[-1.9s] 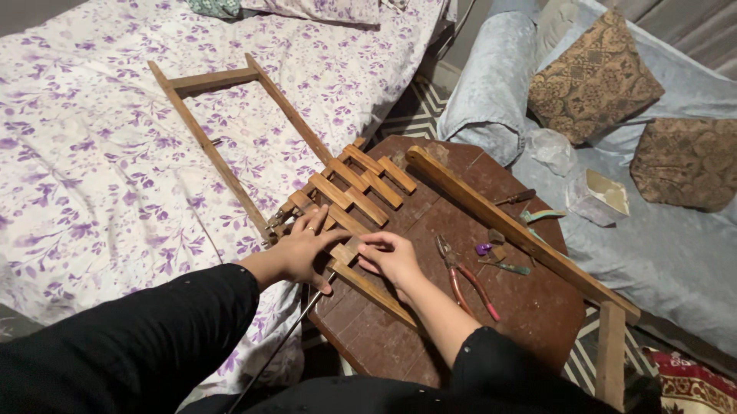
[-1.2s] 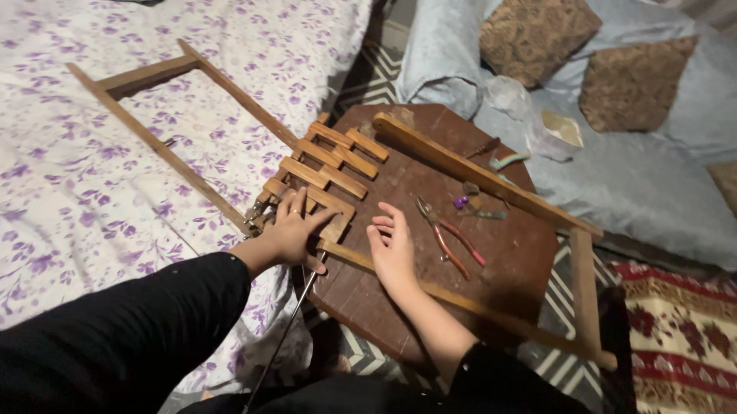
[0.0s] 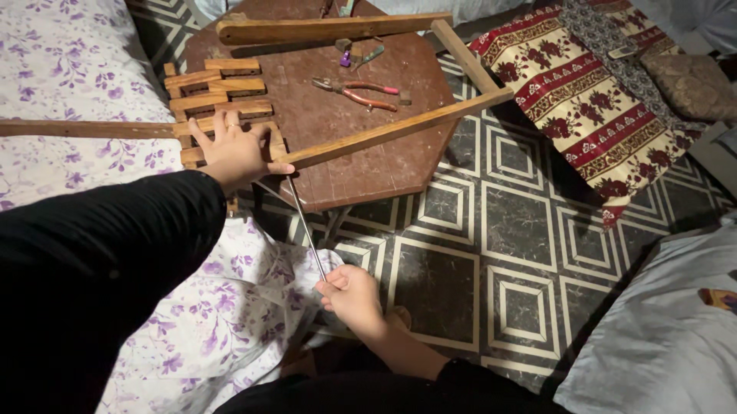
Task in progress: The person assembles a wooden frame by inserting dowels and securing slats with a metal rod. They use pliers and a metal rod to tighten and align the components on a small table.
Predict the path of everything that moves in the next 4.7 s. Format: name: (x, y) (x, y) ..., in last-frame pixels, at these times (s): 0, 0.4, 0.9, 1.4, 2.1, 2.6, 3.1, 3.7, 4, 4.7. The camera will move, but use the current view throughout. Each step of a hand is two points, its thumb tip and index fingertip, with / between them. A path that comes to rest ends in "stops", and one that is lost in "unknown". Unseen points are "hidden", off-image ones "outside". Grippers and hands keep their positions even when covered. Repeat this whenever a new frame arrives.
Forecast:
long metal rod: (307, 230) (310, 237) (304, 237) (305, 230) (309, 222) (308, 219) (305, 228) (324, 228) stops
slatted wooden folding frame: (219, 109) (219, 109) (219, 109) (215, 106) (212, 104) (212, 109) (210, 108) (226, 122) stops
small wooden spacer block: (405, 99) (405, 99) (405, 99) (405, 99) (405, 99) (405, 99) (405, 99) (405, 99) (411, 98) (349, 112)
left hand: (293, 175)/(267, 129) (295, 173)/(260, 134) (294, 176)/(259, 141) (267, 128)/(252, 125) (250, 139)/(254, 122) (275, 155)/(245, 115) (287, 187)/(252, 135) (296, 212)/(254, 143) (303, 218)/(253, 147) (311, 223)/(261, 149)
right hand: (318, 285)/(322, 285) (325, 280)/(313, 278) (317, 268)/(302, 272) (321, 264)/(305, 267) (326, 257)/(314, 260) (319, 244)/(313, 253) (315, 237)/(298, 252) (405, 154)/(392, 148) (399, 116)/(409, 97) (322, 106)/(313, 116)

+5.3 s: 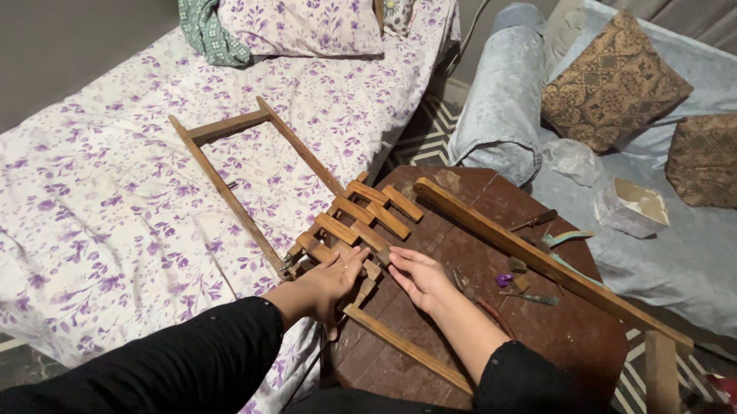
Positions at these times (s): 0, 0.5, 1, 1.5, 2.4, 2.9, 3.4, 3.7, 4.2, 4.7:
long metal rod: (309, 370) (309, 370) (309, 370) (309, 370) (292, 346) (296, 339) (300, 338) (298, 340) (308, 340) (308, 352)
left hand: (330, 340)/(366, 249) (332, 339)/(365, 243) (330, 334)/(374, 248) (329, 329)/(380, 252) (336, 309)/(389, 236) (323, 301)/(384, 239) (326, 307)/(383, 242) (327, 305)/(383, 242) (321, 314)/(378, 245) (330, 328)/(382, 248)
right hand: (397, 257)/(394, 249) (391, 258)/(388, 254) (391, 261)/(388, 254) (403, 276)/(409, 258) (278, 381)/(285, 385) (294, 380)/(289, 373) (298, 374)/(286, 368) (301, 372)/(291, 360) (316, 361)/(303, 370) (424, 285)/(418, 276)

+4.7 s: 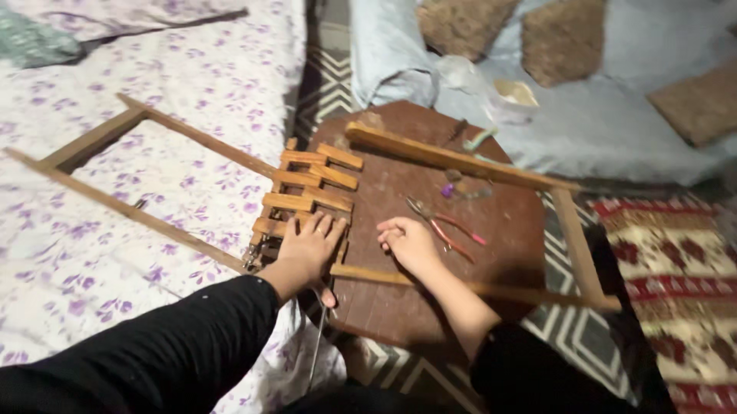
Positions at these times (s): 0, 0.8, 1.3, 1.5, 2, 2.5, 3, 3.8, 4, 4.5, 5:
long metal rod: (317, 343) (317, 343) (317, 343) (317, 343) (308, 336) (311, 321) (314, 319) (318, 324) (318, 324) (318, 324) hidden
small wooden spacer block: (457, 193) (457, 193) (457, 193) (457, 193) (457, 193) (457, 193) (457, 193) (457, 193) (457, 193) (464, 190) (426, 189)
left hand: (326, 311)/(341, 217) (332, 316)/(348, 224) (324, 308)/(340, 218) (328, 304)/(339, 212) (322, 303)/(338, 212) (319, 309)/(336, 215) (325, 305)/(335, 216) (352, 268)/(340, 218) (356, 254)/(338, 222) (339, 217)/(320, 204) (341, 231)/(327, 204)
right hand: (389, 235)/(380, 230) (369, 223)/(352, 204) (398, 278)/(392, 271) (349, 346)/(353, 348) (290, 384)/(293, 385) (311, 359)/(296, 351) (313, 348)/(304, 344) (412, 290)/(403, 288) (452, 243)/(446, 237) (457, 197)/(468, 188) (377, 187)/(369, 174)

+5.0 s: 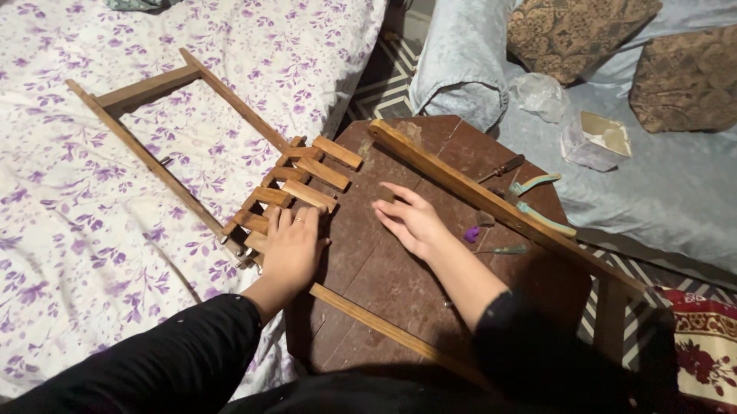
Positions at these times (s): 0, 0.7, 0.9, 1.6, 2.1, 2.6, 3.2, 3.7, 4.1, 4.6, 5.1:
slatted wooden folding frame: (293, 191) (300, 190) (300, 190) (301, 202) (301, 203) (300, 203) (299, 204) (301, 205) (300, 206) (306, 201) (291, 189)
small wooden spacer block: (441, 221) (366, 201) (366, 208) (355, 214) (351, 213) (347, 210) (345, 210) (348, 209) (342, 198) stops
left hand: (328, 241)/(321, 208) (333, 216)/(320, 201) (333, 221)/(319, 207) (339, 244)/(322, 230) (339, 245)/(324, 231) (340, 243)/(323, 229) (340, 241)/(325, 225) (341, 241)/(327, 228) (339, 241)/(325, 220) (331, 241)/(329, 228) (329, 223)/(320, 212)
right hand: (385, 203)/(384, 186) (373, 199)/(363, 192) (371, 202)/(359, 196) (364, 204)/(357, 197) (358, 204)/(357, 202) (363, 209)/(355, 204) (359, 209)/(355, 206) (357, 212)/(354, 203) (379, 219)/(374, 214) (397, 270)/(386, 264) (250, 346)/(256, 341)

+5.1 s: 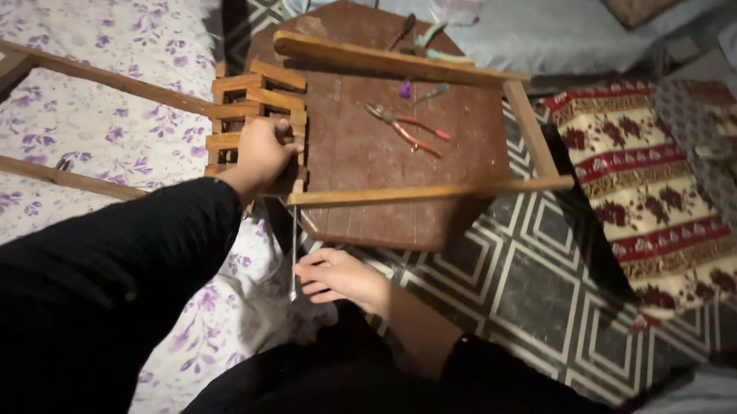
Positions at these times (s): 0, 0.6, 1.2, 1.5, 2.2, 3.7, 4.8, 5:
long metal rod: (294, 251) (288, 244) (288, 242) (291, 245) (289, 239) (289, 236) (299, 227) (300, 226)
left hand: (300, 148)/(286, 142) (297, 139)/(297, 124) (305, 154)/(295, 125) (308, 162)/(297, 126) (311, 162)/(299, 121) (315, 171)/(297, 122) (288, 79)/(279, 74) (288, 78)/(277, 83)
right hand: (299, 268)/(297, 271) (284, 288)/(296, 283) (288, 284)/(280, 284) (295, 284)/(284, 275) (290, 277)/(280, 276) (285, 262)/(282, 263) (308, 257)/(299, 264) (310, 256)/(302, 263)

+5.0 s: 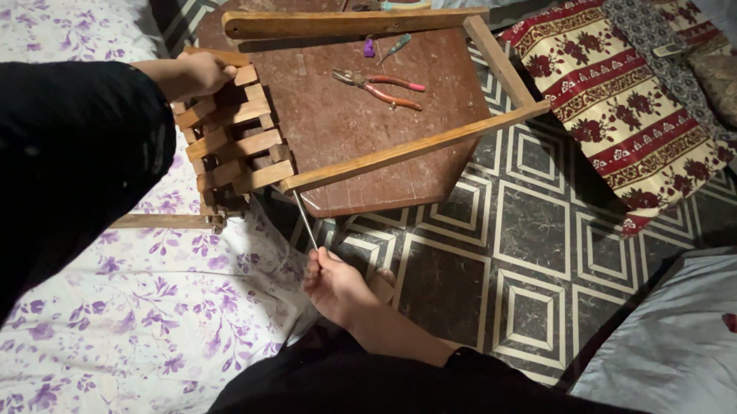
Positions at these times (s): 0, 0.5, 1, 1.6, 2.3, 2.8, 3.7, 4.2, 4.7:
long metal rod: (306, 221) (302, 216) (303, 221) (295, 219) (293, 216) (297, 218) (302, 215) (300, 207) (303, 212)
left hand: (249, 65)/(236, 72) (248, 75)/(232, 79) (254, 77)/(240, 77) (241, 81)/(235, 79) (229, 87)/(228, 94) (223, 93)/(225, 97) (241, 87)/(238, 78) (241, 87)/(238, 76) (271, 108)/(242, 74)
right hand: (322, 248)/(316, 257) (315, 248)/(307, 257) (318, 249)/(311, 259) (309, 248)/(307, 258) (307, 247)/(304, 257) (311, 249)/(309, 261) (317, 239)/(311, 251) (307, 217)/(303, 226) (312, 217)/(298, 224)

